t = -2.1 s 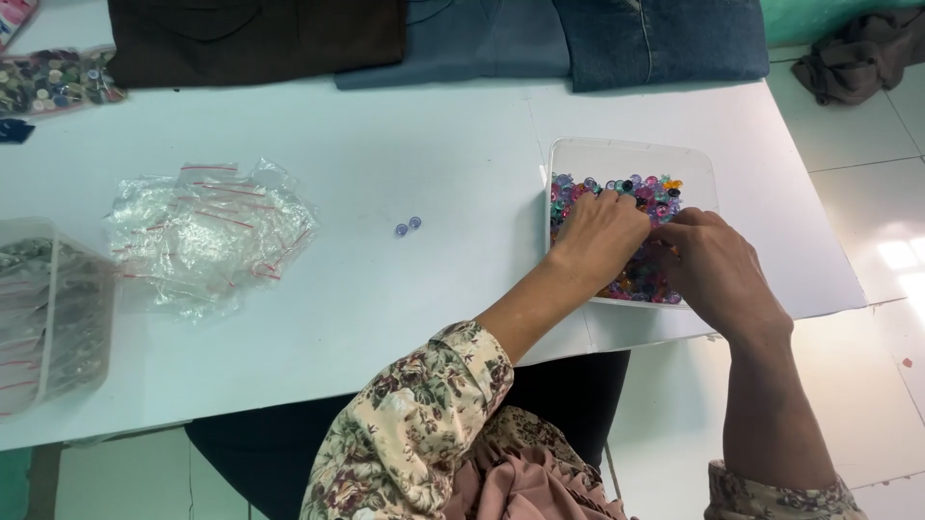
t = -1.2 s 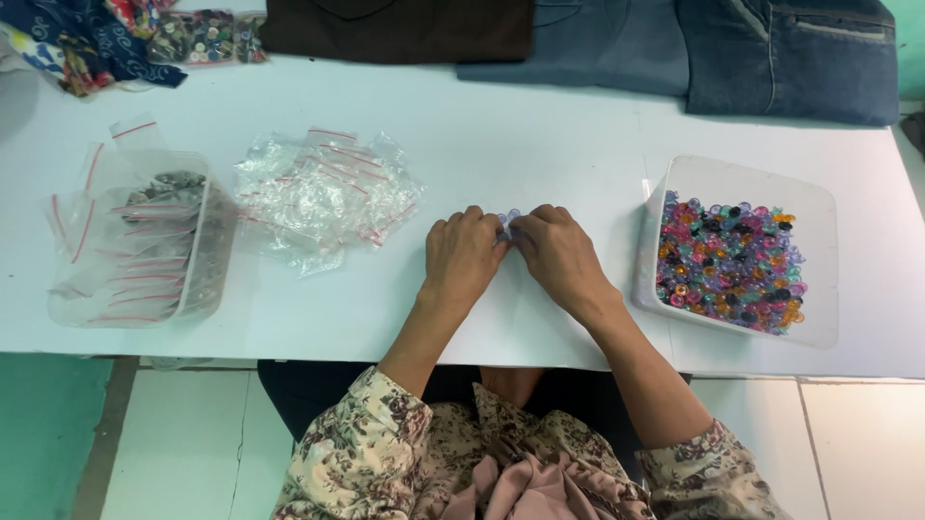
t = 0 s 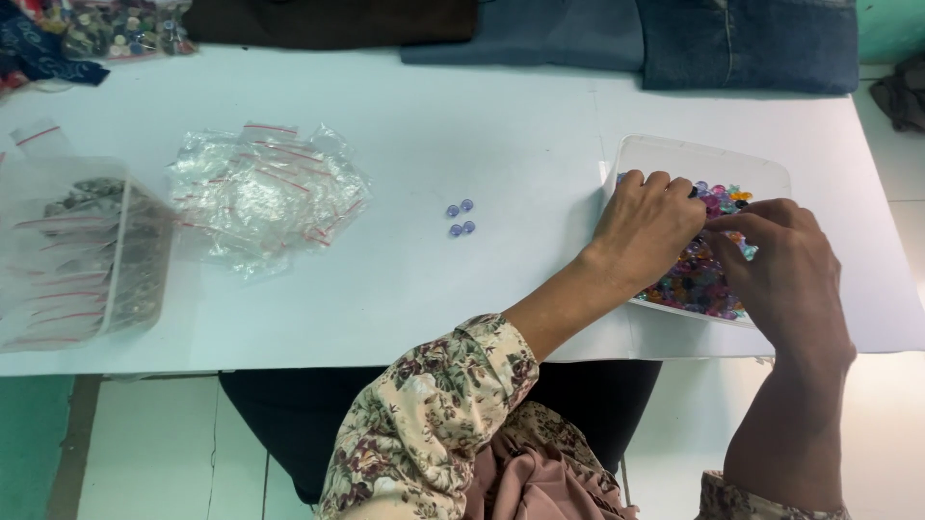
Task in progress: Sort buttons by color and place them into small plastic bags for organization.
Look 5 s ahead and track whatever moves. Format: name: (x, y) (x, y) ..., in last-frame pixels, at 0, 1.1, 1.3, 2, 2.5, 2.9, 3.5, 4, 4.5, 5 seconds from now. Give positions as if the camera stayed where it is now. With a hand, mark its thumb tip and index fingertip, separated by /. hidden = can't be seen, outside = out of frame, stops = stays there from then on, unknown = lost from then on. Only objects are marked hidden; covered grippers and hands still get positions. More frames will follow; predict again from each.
left hand: (675, 214)/(676, 228) (541, 184)/(544, 173) (655, 220)/(659, 213) (666, 235)/(662, 246) (598, 244)/(600, 232) (455, 268)/(453, 262) (619, 267)/(629, 254) (623, 246)/(625, 263) (621, 247)/(624, 262) (496, 268)/(494, 266)
right hand: (714, 240)/(709, 226) (572, 223)/(566, 204) (701, 241)/(694, 233) (700, 235)/(696, 223) (642, 218)/(647, 203) (481, 260)/(477, 253) (679, 269)/(681, 258) (672, 266)/(667, 261) (682, 250)/(681, 238) (553, 284)/(551, 264)

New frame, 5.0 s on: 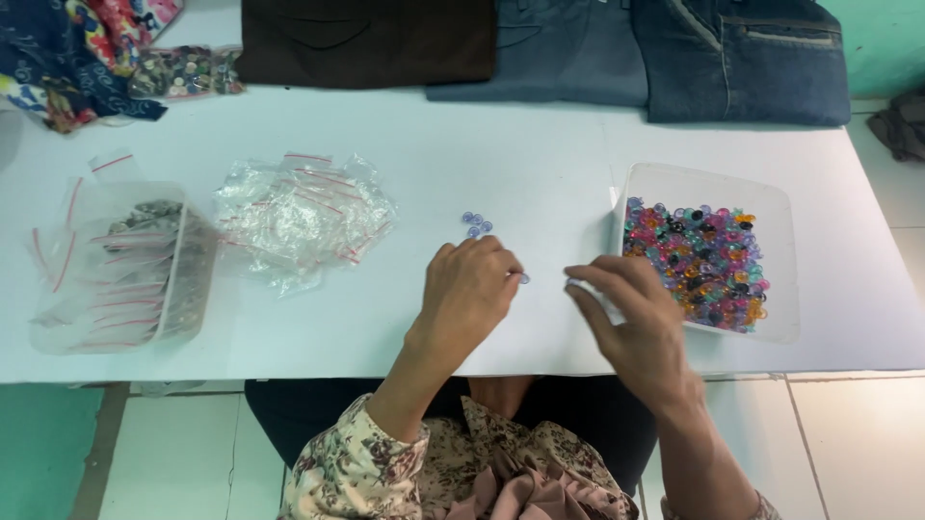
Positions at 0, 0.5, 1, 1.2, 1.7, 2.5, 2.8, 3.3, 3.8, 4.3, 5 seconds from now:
small clear zip bag: hidden hidden hidden hidden (309, 265) (423, 186) (446, 198) (440, 206) (431, 205) (435, 209) (447, 213)
translucent purple button: (468, 218) (468, 218) (468, 218) (468, 218) (468, 218) (468, 218) (468, 218) (468, 218) (468, 218) (479, 208) (470, 198)
translucent purple button: (477, 220) (477, 220) (477, 220) (477, 220) (477, 220) (477, 220) (477, 220) (477, 220) (477, 220) (485, 211) (474, 199)
translucent purple button: (523, 279) (485, 285) stops
translucent purple button: (569, 280) (499, 281) (507, 282) stops
left hand: (516, 276)/(514, 275) (464, 281)/(463, 277) (274, 298)/(275, 294) (271, 303)/(274, 300) (261, 288)/(313, 291) (436, 181)/(431, 178) (450, 199)/(446, 195) (467, 233)/(454, 179) (457, 225)/(441, 178) (462, 228)/(446, 183) (472, 237)/(456, 190)
right hand: (570, 290)/(569, 270) (497, 285)/(492, 272) (321, 273)/(315, 250) (295, 267)/(302, 232) (312, 254)/(309, 247) (468, 187)/(462, 176) (440, 213)/(450, 193) (460, 222)/(447, 216) (491, 205)/(491, 193) (484, 213)/(484, 203) (473, 202)/(468, 183)

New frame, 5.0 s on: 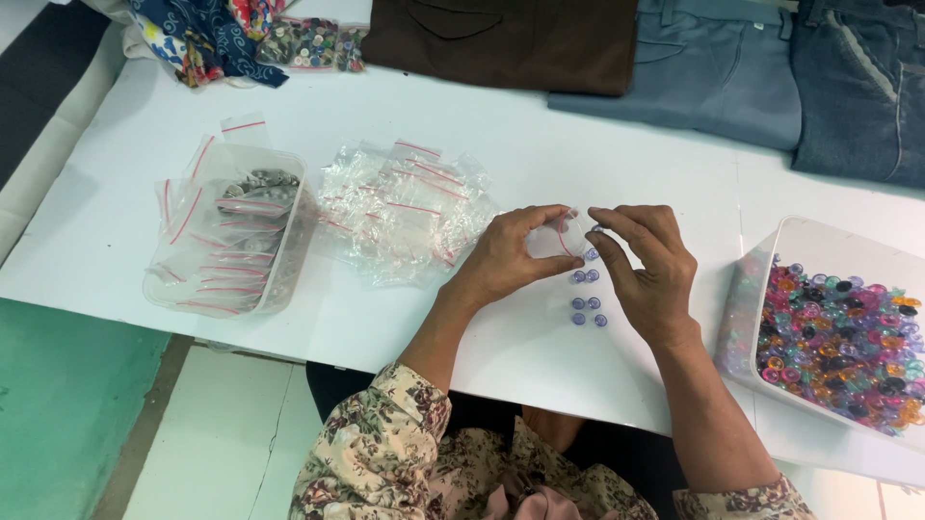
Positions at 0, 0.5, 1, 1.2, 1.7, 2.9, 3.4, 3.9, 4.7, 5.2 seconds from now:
small clear zip bag: (558, 237) (539, 221) (547, 229) (552, 235) (541, 225) (559, 246) (521, 211) (556, 239) (539, 222) (541, 226)
translucent purple button: (576, 256) (576, 256) (597, 224) (579, 233) hidden hidden hidden hidden hidden hidden
translucent purple button: (591, 254) (592, 255) (603, 224) hidden hidden hidden hidden hidden hidden hidden
translucent purple button: (578, 276) (578, 276) (578, 276) (578, 276) (578, 276) (594, 241) hidden hidden hidden hidden
translucent purple button: (591, 274) (591, 274) (591, 274) (591, 274) (591, 274) (599, 241) hidden hidden hidden hidden
translucent purple button: (578, 303) (578, 303) (578, 303) (578, 303) (578, 303) (578, 303) (578, 303) (604, 237) hidden hidden
translucent purple button: (593, 302) (593, 302) (593, 302) (593, 302) (593, 302) (593, 302) (589, 300) (610, 237) hidden hidden
translucent purple button: (600, 319) (600, 319) (600, 319) (600, 319) (600, 319) (600, 319) (600, 319) (600, 319) (600, 319) (568, 308)
left hand: (582, 267)/(572, 214) (565, 251)/(552, 196) (573, 258)/(563, 206) (580, 264)/(570, 211) (569, 254)/(558, 201) (584, 275)/(578, 223) (547, 234)/(534, 183) (577, 272)/(573, 216) (564, 252)/(553, 196) (563, 256)/(554, 200)
right hand: (594, 232)/(594, 211) (589, 258)/(590, 239) (603, 227)/(601, 215) (592, 237)/(590, 218) (596, 239)/(595, 221) (592, 245)/(590, 220) (589, 307)/(577, 289) (604, 245)/(605, 225) (584, 312)/(585, 285) (571, 318)/(560, 303)

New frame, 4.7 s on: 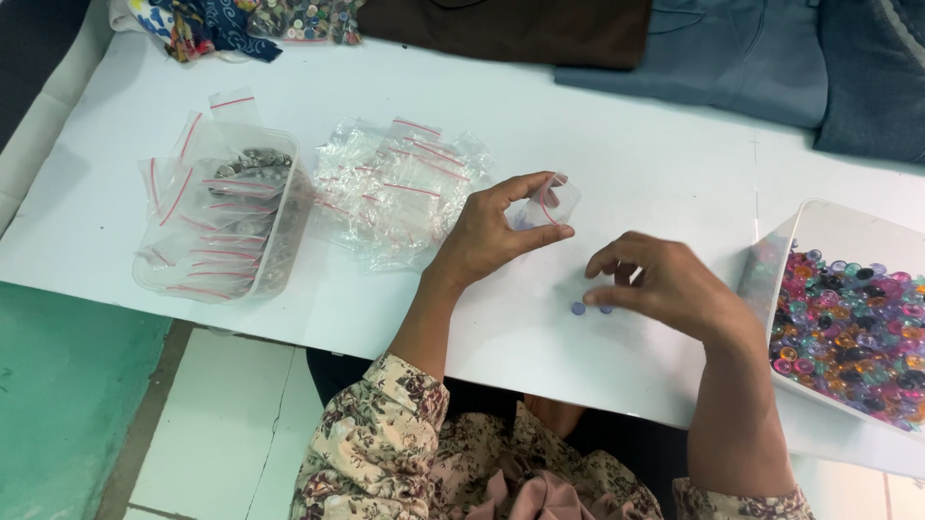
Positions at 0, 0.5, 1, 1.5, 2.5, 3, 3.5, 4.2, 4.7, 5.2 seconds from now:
small clear zip bag: (543, 207) (546, 211) (565, 236) (560, 232) (604, 207) (606, 216) (606, 217) (595, 219) (604, 219) (614, 226)
translucent purple button: (578, 308) (567, 297) (601, 231) hidden hidden hidden hidden hidden hidden hidden
translucent purple button: (606, 308) (574, 296) (606, 234) hidden hidden hidden hidden hidden hidden hidden
left hand: (569, 238)/(559, 179) (569, 242)/(560, 183) (588, 271)/(587, 213) (581, 227)/(601, 207) (588, 247)/(585, 228) (598, 263)/(593, 240) (585, 231)/(585, 222) (581, 226)/(578, 224) (594, 242)/(590, 243) (600, 250)/(593, 250)
right hand: (589, 301)/(591, 272) (576, 307)/(565, 291) (603, 243)/(604, 220) (637, 217)/(636, 197) (595, 228)/(603, 226) (587, 236)/(591, 232) (594, 226)/(603, 234) (588, 222)/(592, 225) (606, 210)/(606, 220) (619, 209)/(620, 212)

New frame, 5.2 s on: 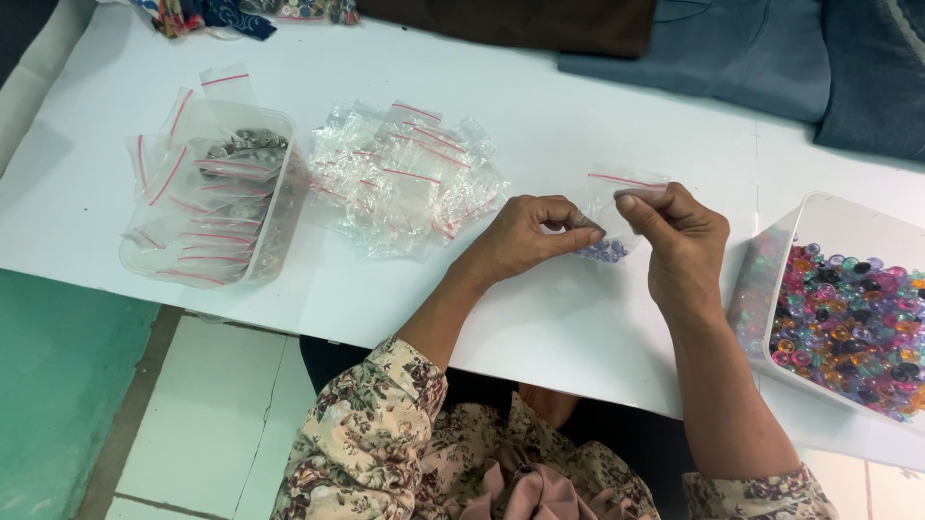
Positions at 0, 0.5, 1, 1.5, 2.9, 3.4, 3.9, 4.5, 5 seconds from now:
small clear zip bag: (619, 215) (608, 207) (595, 215) (588, 217) (561, 208) (273, 92) (229, 100) stops
left hand: (603, 240)/(595, 239) (595, 231)/(586, 232) (591, 221)/(576, 222) (588, 216)/(578, 216) (505, 203)/(500, 173) (265, 208)/(263, 200) (311, 218)/(307, 210) (802, 326)/(808, 332) (782, 270)/(792, 272)
right hand: (622, 198)/(623, 201) (610, 202)/(610, 206) (586, 211)/(592, 215) (601, 205)/(600, 211) (571, 202)/(573, 199) (241, 62)/(249, 48) (404, 91)/(400, 68) (868, 360)/(845, 360) (905, 311)/(874, 288)

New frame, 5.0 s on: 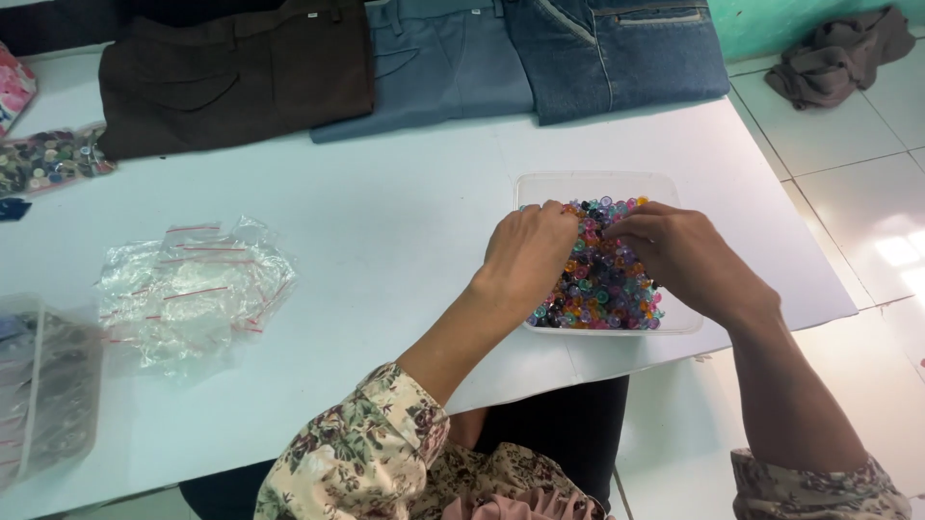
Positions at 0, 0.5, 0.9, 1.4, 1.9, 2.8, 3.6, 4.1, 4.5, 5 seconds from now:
translucent purple button: hidden hidden hidden hidden (425, 275) (375, 282) stops
translucent purple button: hidden hidden hidden hidden (464, 277) (402, 285) stops
translucent purple button: hidden hidden hidden hidden hidden hidden hidden (416, 288) (385, 303) (382, 305)
translucent purple button: hidden hidden hidden hidden hidden hidden hidden (464, 289) (403, 301) (403, 304)
left hand: (548, 242)/(555, 241) (542, 233)/(557, 227) (552, 252)/(561, 247) (545, 245)/(570, 218) (423, 283)/(432, 244) (550, 241)/(566, 235) (556, 242)/(559, 232) (413, 300)/(407, 287) (385, 309)/(378, 293) (553, 251)/(559, 250)
right hand: (628, 242)/(606, 232) (628, 288)/(601, 275) (605, 236)/(599, 232) (609, 237)/(598, 230) (466, 289)/(457, 272) (603, 264)/(599, 253) (604, 241)/(594, 228) (463, 298)/(449, 284) (407, 311)/(396, 294) (609, 252)/(601, 240)

